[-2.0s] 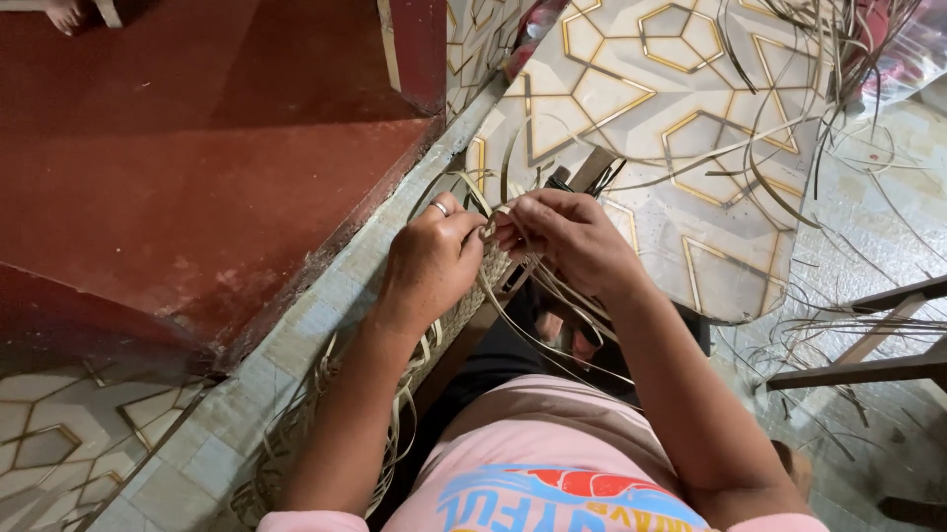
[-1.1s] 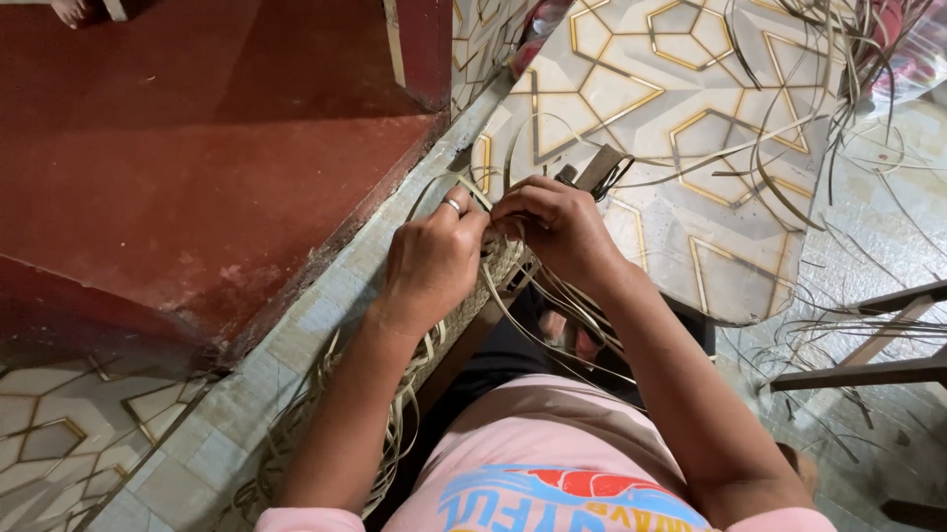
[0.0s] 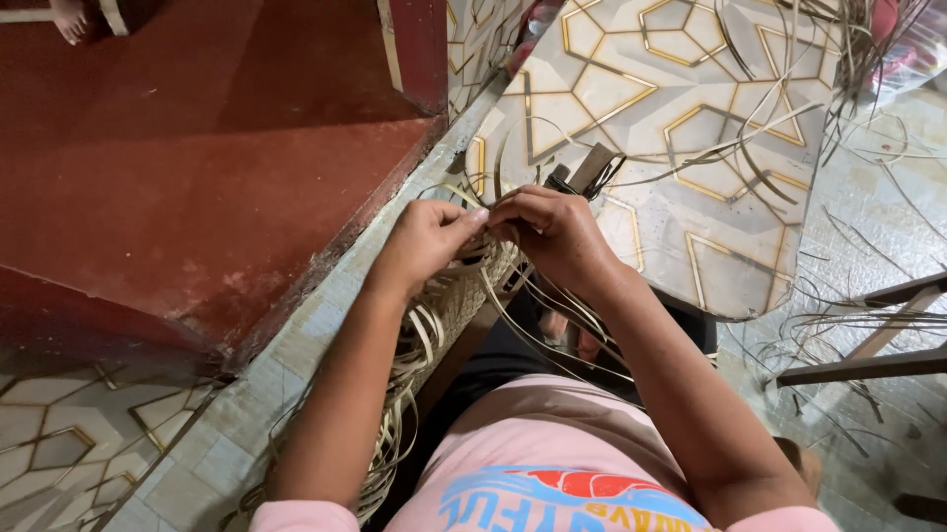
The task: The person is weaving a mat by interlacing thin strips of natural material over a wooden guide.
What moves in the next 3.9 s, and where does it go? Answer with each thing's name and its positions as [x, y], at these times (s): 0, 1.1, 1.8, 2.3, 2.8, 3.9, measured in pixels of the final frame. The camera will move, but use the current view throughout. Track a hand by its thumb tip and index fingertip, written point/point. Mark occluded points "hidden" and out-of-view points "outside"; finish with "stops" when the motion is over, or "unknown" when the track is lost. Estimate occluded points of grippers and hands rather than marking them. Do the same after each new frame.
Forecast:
woven straw mat with loose strips: [465, 284] [485, 278] [484, 281] [476, 290] [476, 287] [494, 280]
left hand: [476, 218]/[473, 240] [473, 246]/[481, 240] [476, 245]/[485, 243] [488, 237]/[493, 239] [482, 232]/[489, 233] [490, 226]/[490, 229]
right hand: [492, 227]/[487, 222] [489, 230]/[489, 220] [489, 239]/[490, 224] [497, 281]/[502, 271] [507, 236]/[507, 237] [786, 276]/[867, 239]

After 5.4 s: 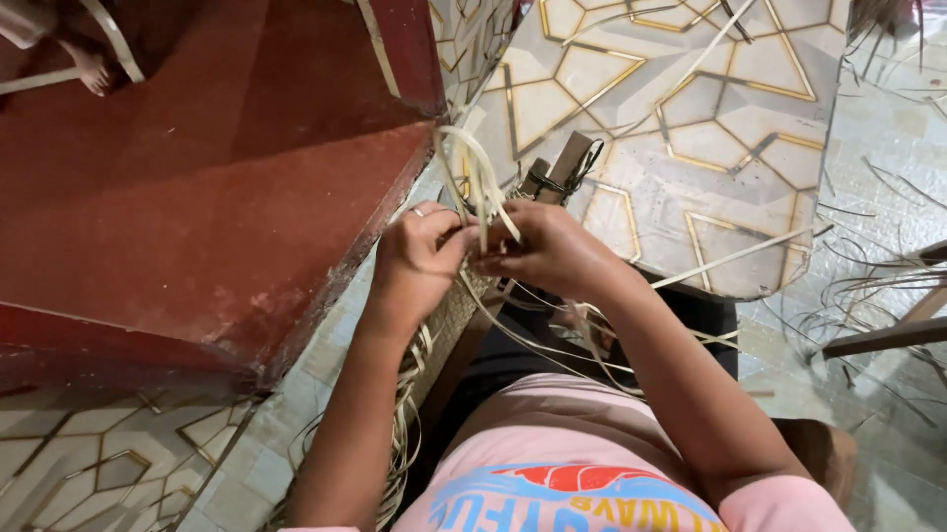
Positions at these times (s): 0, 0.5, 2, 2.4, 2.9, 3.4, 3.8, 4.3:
left hand: [476, 231]/[464, 245] [477, 232]/[467, 230] [488, 224]/[467, 235] [490, 219]/[470, 233] [497, 218]/[481, 226] [491, 223]/[488, 225] [477, 211]/[490, 216] [297, 28]/[284, 22]
right hand: [484, 273]/[488, 258] [493, 260]/[489, 253] [516, 250]/[526, 242] [515, 259]/[516, 256] [503, 231]/[497, 245] [566, 171]/[561, 153] [552, 306]/[558, 297] [526, 260]/[529, 270]

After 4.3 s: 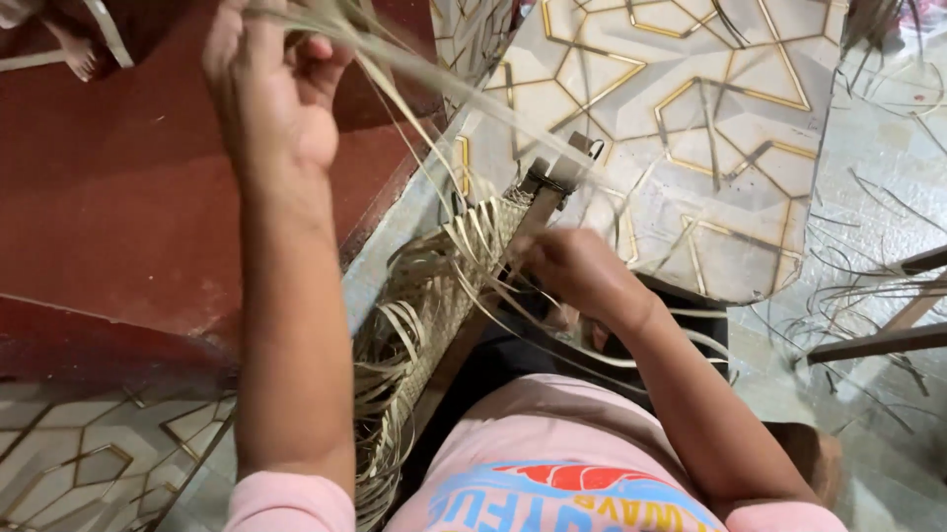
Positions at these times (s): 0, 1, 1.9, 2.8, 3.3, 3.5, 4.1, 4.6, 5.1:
woven straw mat with loose strips: [441, 293] [438, 287] [439, 280] [504, 255] [474, 256] [477, 249] [464, 269] [459, 266] [475, 256]
left hand: [298, 13]/[285, 7] [417, 245]/[413, 245] [429, 230]/[430, 226] [507, 193]/[499, 196] [506, 160]/[494, 163] [514, 143]/[500, 152] [508, 187]/[491, 174] [479, 185]/[476, 194] [473, 193]/[475, 195]
right hand: [522, 257]/[524, 268] [490, 204]/[498, 204] [498, 211]/[492, 200] [502, 222]/[500, 207] [505, 216]/[500, 210] [506, 214]/[500, 208] [505, 210]/[501, 209] [503, 204]/[504, 209] [499, 193]/[500, 205]

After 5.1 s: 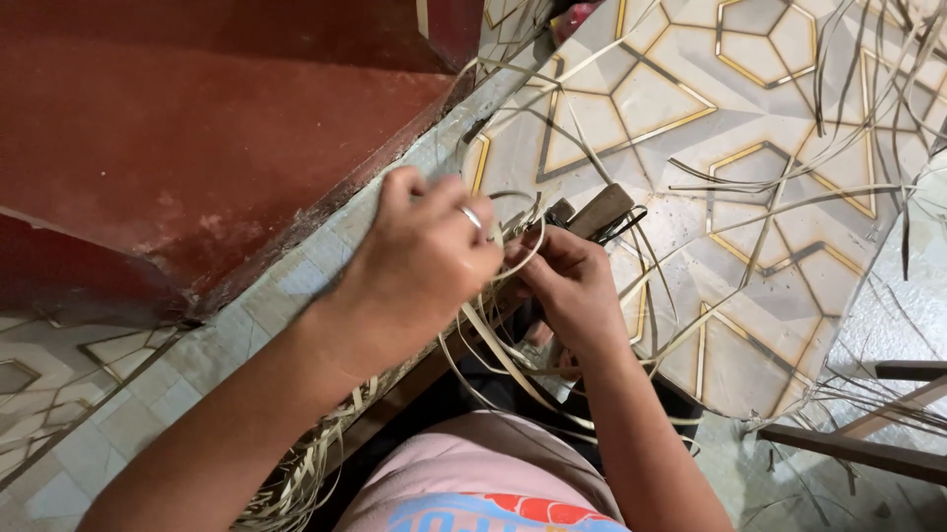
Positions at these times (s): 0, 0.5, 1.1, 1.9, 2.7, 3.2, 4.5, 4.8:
woven straw mat with loose strips: [456, 322] [398, 316] [416, 326] [442, 331] [444, 313] [411, 316] [395, 325] [400, 326]
left hand: [474, 247]/[477, 254] [65, 187]/outside [509, 273]/[427, 290] [503, 253]/[454, 281] [513, 228]/[503, 249] [400, 99]/[407, 88] [434, 278]/[442, 265] [426, 272]/[436, 268]
right hand: [507, 249]/[504, 259] [505, 245]/[502, 248] [506, 253]/[506, 246] [504, 278]/[507, 273] [592, 195]/[569, 164] [494, 249]/[495, 258] [475, 258]/[493, 258] [463, 258]/[488, 255]

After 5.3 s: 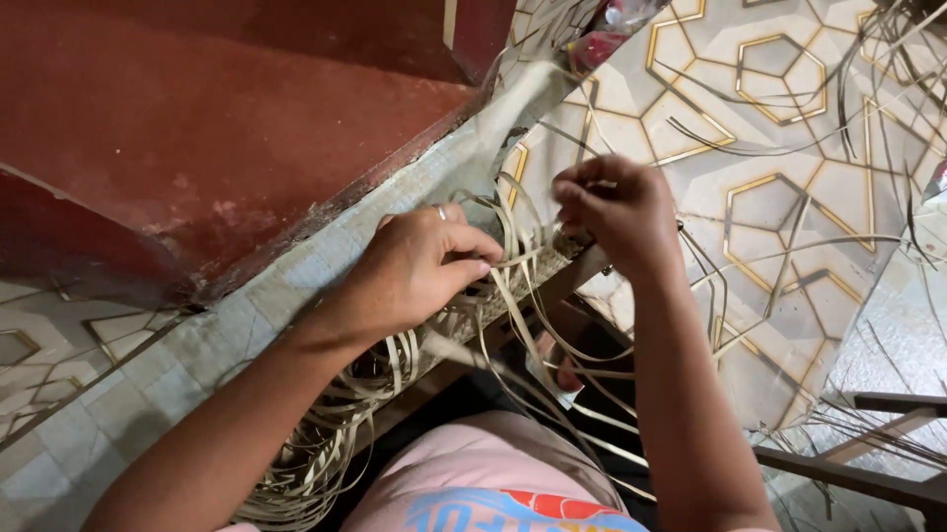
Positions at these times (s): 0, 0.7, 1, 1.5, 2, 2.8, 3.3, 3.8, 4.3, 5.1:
woven straw mat with loose strips: [459, 316] [465, 308] [478, 303] [474, 296] [458, 293] [441, 305] [458, 318] [468, 312] [486, 300] [515, 296]
left hand: [485, 268]/[497, 260] [556, 232]/[547, 191] [560, 228]/[560, 151] [556, 168]/[574, 83] [452, 110]/[424, 119] [438, 201]/[435, 196] [500, 260]/[503, 252] [491, 268]/[487, 276] [503, 279]/[497, 284] [518, 278]/[519, 284]
right hand: [544, 199]/[554, 188] [543, 250]/[541, 243] [535, 255]/[538, 245] [536, 252]/[545, 259] [534, 241]/[536, 248] [526, 237]/[532, 241] [506, 242]/[511, 242] [506, 232]/[515, 233] [509, 231]/[521, 235] [530, 307]/[529, 319]

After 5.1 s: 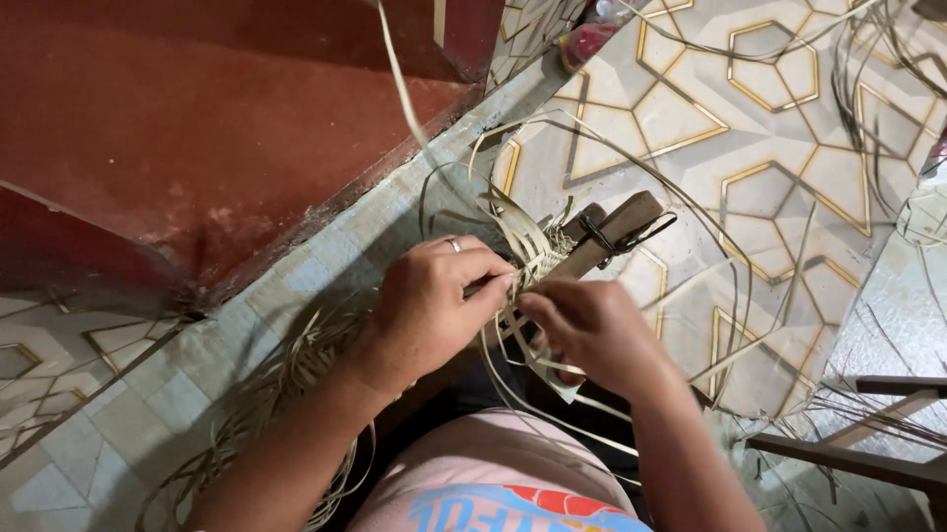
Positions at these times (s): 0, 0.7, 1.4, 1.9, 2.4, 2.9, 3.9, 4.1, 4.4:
woven straw mat with loose strips: [506, 293] [506, 290] [507, 285] [514, 290] [519, 289] stops
left hand: [508, 275]/[509, 280] [507, 272]/[501, 259] [519, 270]/[519, 261] [524, 265]/[520, 260] [510, 262]/[508, 256] [527, 264]/[513, 271] [535, 257]/[521, 257] [528, 252]/[519, 255] [539, 257]/[515, 259]
right hand: [522, 303]/[522, 315] [544, 254]/[555, 240] [534, 269]/[549, 266] [549, 304]/[570, 278] [530, 318]/[534, 307] [576, 279]/[584, 221] [536, 313]/[550, 283] [576, 274]/[581, 276] [529, 281]/[537, 285]

